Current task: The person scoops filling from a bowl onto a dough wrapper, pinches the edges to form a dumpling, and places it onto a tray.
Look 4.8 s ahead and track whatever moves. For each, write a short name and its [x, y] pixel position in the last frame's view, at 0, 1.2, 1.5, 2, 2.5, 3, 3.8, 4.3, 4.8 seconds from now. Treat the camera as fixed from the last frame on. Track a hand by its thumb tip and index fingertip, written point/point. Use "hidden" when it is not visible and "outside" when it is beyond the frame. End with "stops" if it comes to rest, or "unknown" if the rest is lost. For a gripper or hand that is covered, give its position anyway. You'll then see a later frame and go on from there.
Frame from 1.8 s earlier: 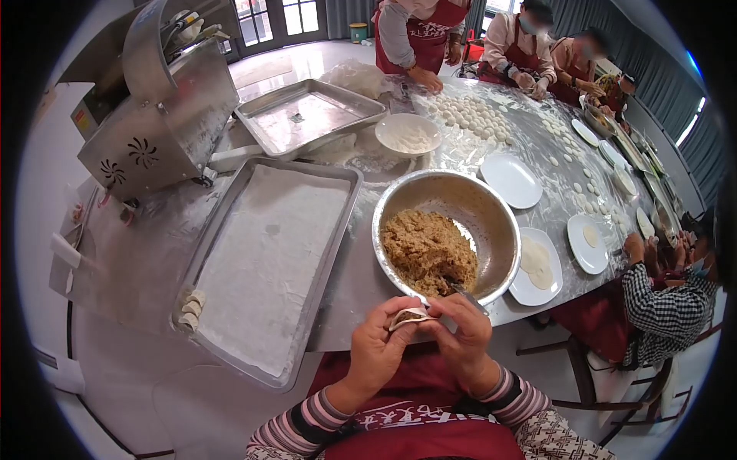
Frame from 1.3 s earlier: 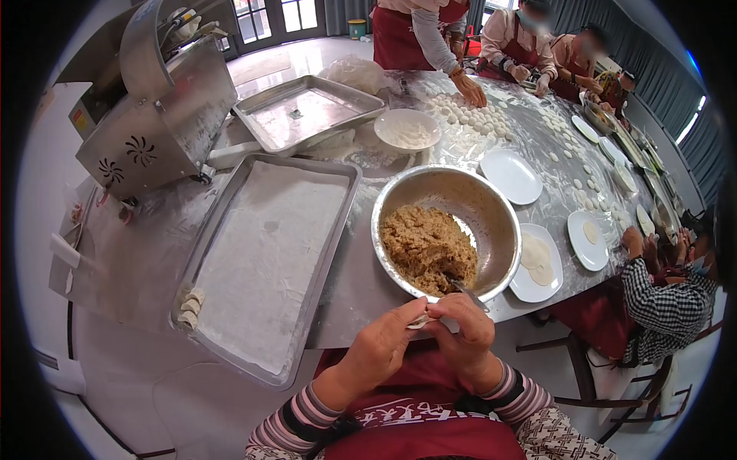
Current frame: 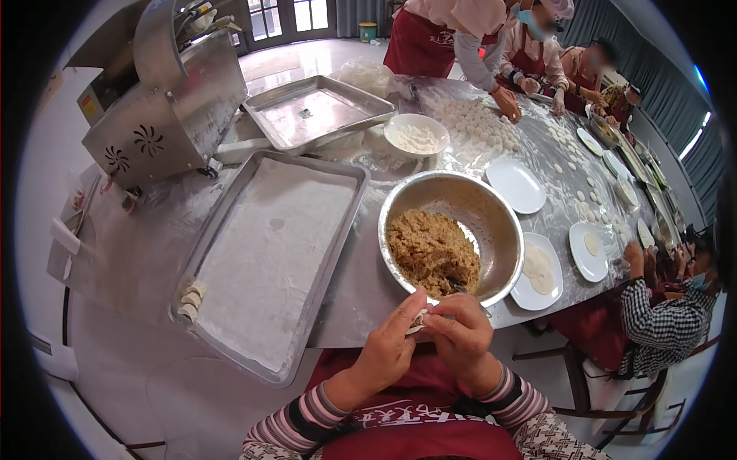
flat metal filling spatula: [457, 287] [448, 319] [473, 302] [480, 308] [489, 315] [469, 325] [468, 312] [487, 279] [467, 295]
left hand: [409, 326]/[418, 289] [421, 335]/[425, 304] [416, 330]/[419, 302] [429, 329]/[432, 299] [424, 328]/[429, 298] [419, 329]/[423, 299] [418, 326]/[421, 301] [418, 324]/[423, 299] [423, 330]/[431, 300]
right hand: [425, 323]/[430, 316] [425, 332]/[429, 311] [477, 322]/[482, 300] [458, 293]/[459, 288] [537, 326]/[535, 316] [504, 333]/[508, 323] [505, 305]/[495, 304] [519, 283]/[512, 277] [463, 313]/[470, 292]

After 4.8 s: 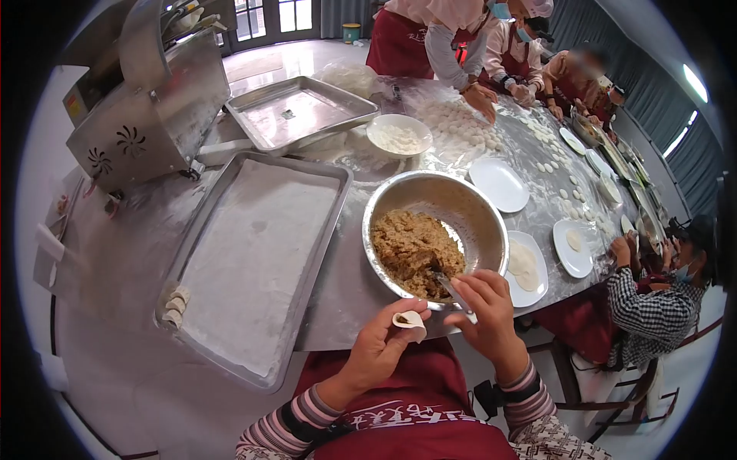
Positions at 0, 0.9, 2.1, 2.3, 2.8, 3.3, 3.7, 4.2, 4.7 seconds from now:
left hand: [412, 329]/[418, 299] [408, 334]/[415, 299] [410, 335]/[415, 313] [412, 336]/[418, 315] [414, 339]/[417, 315] [408, 335]/[402, 311] [413, 335]/[410, 307] [413, 340]/[421, 311] [416, 334]/[417, 308]
right hand: [450, 311]/[458, 290] [411, 328]/[417, 318] [400, 332]/[392, 298] [394, 341]/[387, 321] [393, 346]/[385, 331] [399, 340]/[395, 337] [403, 336]/[402, 334] [408, 333]/[403, 327] [411, 332]/[407, 325]

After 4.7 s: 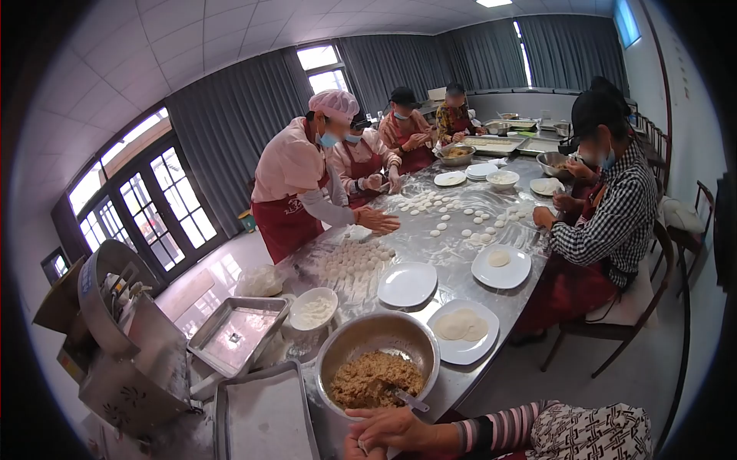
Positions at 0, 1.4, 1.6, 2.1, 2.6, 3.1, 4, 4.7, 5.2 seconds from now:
left hand: [379, 440]/[369, 425] [345, 443]/[376, 427] [341, 437]/[374, 425] [342, 438]/[381, 427] [346, 437]/[386, 429] [350, 442]/[384, 430] [347, 442]/[379, 429] [344, 444]/[372, 429] [341, 446]/[360, 429]
right hand: [370, 441]/[362, 439] [379, 450]/[359, 442] [383, 453]/[363, 445] [382, 456]/[366, 453] outside/[372, 459] outside outside [377, 454]/[372, 451] [372, 448]/[362, 447]

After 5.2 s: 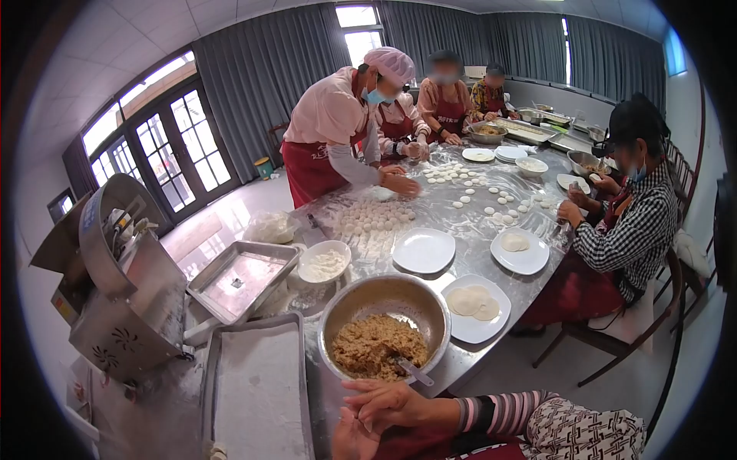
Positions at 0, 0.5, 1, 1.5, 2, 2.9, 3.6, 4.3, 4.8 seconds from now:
filled dumpling: hidden [363, 419] [361, 416] [357, 414] [346, 412] hidden [214, 430] stops
left hand: [339, 414]/[363, 397] [337, 416]/[358, 398] [336, 412]/[356, 394] [332, 413]/[357, 397] [315, 414]/[340, 395] [283, 433]/[320, 418] [188, 454]/[187, 452] stops
right hand: [370, 419]/[361, 417] [366, 412]/[361, 409] [366, 410]/[359, 406] [364, 404]/[358, 397] [363, 409]/[356, 394] [329, 449]/[307, 443] [212, 434]/[211, 427] stops

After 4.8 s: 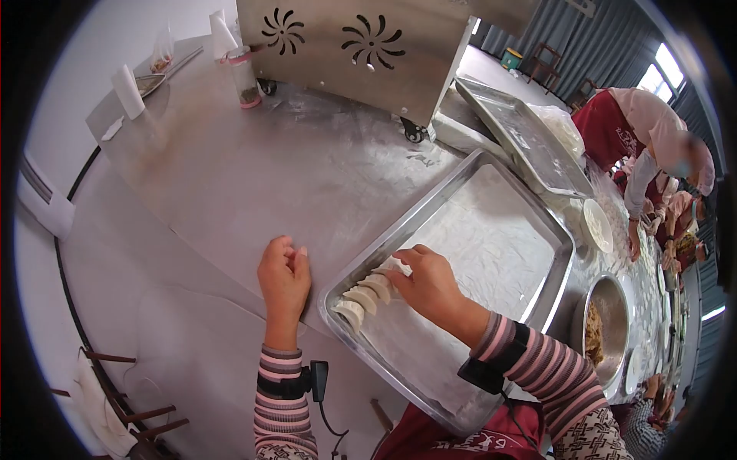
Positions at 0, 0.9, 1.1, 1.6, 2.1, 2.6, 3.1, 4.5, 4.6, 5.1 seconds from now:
round dough wrapper: hidden hidden hidden [619, 363] [607, 358] [612, 359] [625, 369] [575, 367] stops
left hand: [301, 250]/[291, 241] [281, 327]/[266, 307] [455, 381]/[441, 354] [612, 405]/[615, 398] [612, 399]/[614, 392] [614, 398]/[617, 391] [635, 367]/[633, 372] [585, 364]/[581, 353] [583, 361]/[578, 351] [584, 358]/[580, 350]
right hand: [392, 272]/[395, 257] [628, 408]/[633, 399] [638, 411]/[639, 408] [622, 370]/[623, 369] [615, 359]/[614, 359] [616, 362]/[617, 361] [620, 384]/[626, 379] [617, 385]/[623, 382] [610, 386]/[616, 383] [610, 382]/[611, 378]

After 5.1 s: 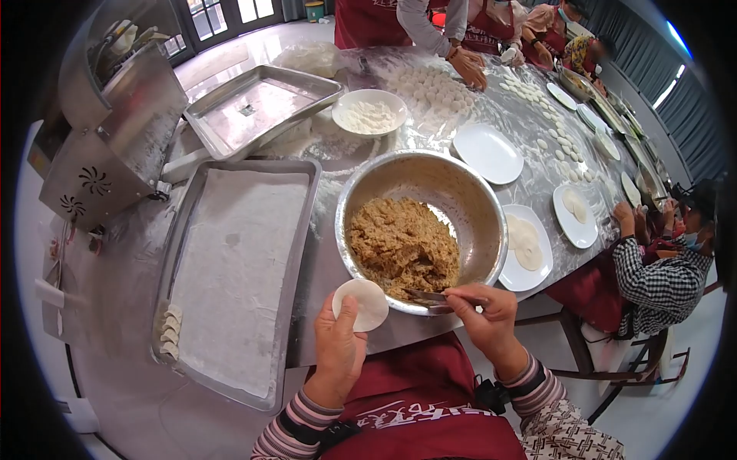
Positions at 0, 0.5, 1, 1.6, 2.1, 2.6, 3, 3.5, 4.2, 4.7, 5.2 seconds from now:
flat metal filling spatula: [443, 298] [442, 276] [431, 285] [422, 271] [434, 258] [400, 299] [400, 314] [438, 291] [440, 265] [435, 272] [420, 275]
round dough wrapper: [360, 305] [329, 299] [340, 307] [345, 309] [333, 300] [383, 287] [380, 290] [348, 302] [356, 294] [336, 298] [336, 300]
left hand: [349, 297]/[354, 284] [315, 290]/[322, 277] [326, 296]/[335, 285] [332, 300]/[340, 288] [317, 289]/[329, 278] [340, 270]/[380, 259] [337, 273]/[378, 261] [304, 288]/[340, 277] [317, 282]/[347, 271] [300, 287]/[328, 276] [299, 289]/[326, 278]
right hand: [450, 301]/[448, 293] [458, 266]/[452, 268] [440, 285]/[436, 277] [426, 271]/[425, 265] [449, 242]/[443, 246] [433, 338]/[429, 330] [433, 358]/[427, 353] [434, 294]/[432, 287] [474, 263]/[465, 259] [448, 277]/[445, 269] [429, 274]/[426, 271]

